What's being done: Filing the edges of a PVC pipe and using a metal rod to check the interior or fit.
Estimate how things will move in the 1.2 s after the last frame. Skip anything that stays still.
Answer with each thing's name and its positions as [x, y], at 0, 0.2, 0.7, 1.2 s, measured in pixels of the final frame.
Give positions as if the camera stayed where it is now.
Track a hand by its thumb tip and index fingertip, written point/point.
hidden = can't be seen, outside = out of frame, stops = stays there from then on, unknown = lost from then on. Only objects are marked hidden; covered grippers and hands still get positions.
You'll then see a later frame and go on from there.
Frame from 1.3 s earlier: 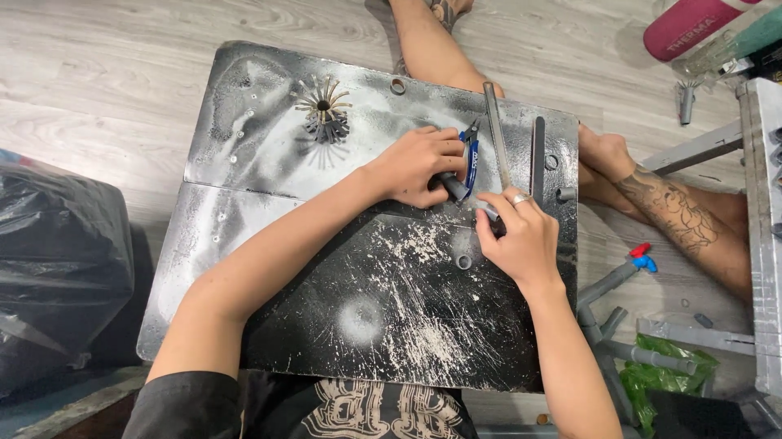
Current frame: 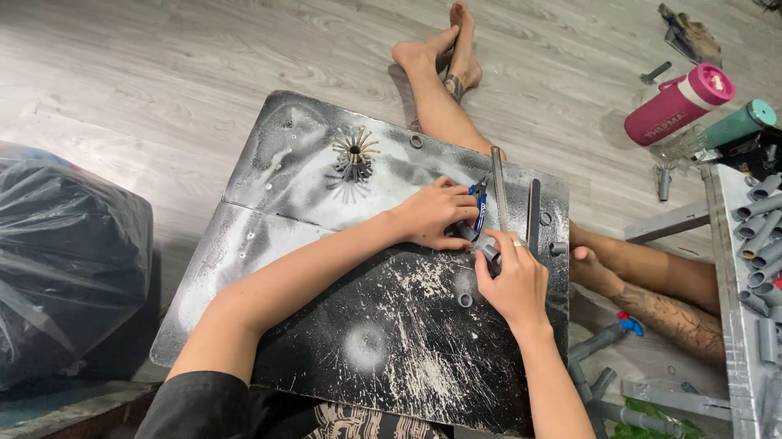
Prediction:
left hand: [470, 244]/[464, 222] [468, 246]/[462, 224] [477, 235]/[474, 221] [482, 221]/[465, 219]

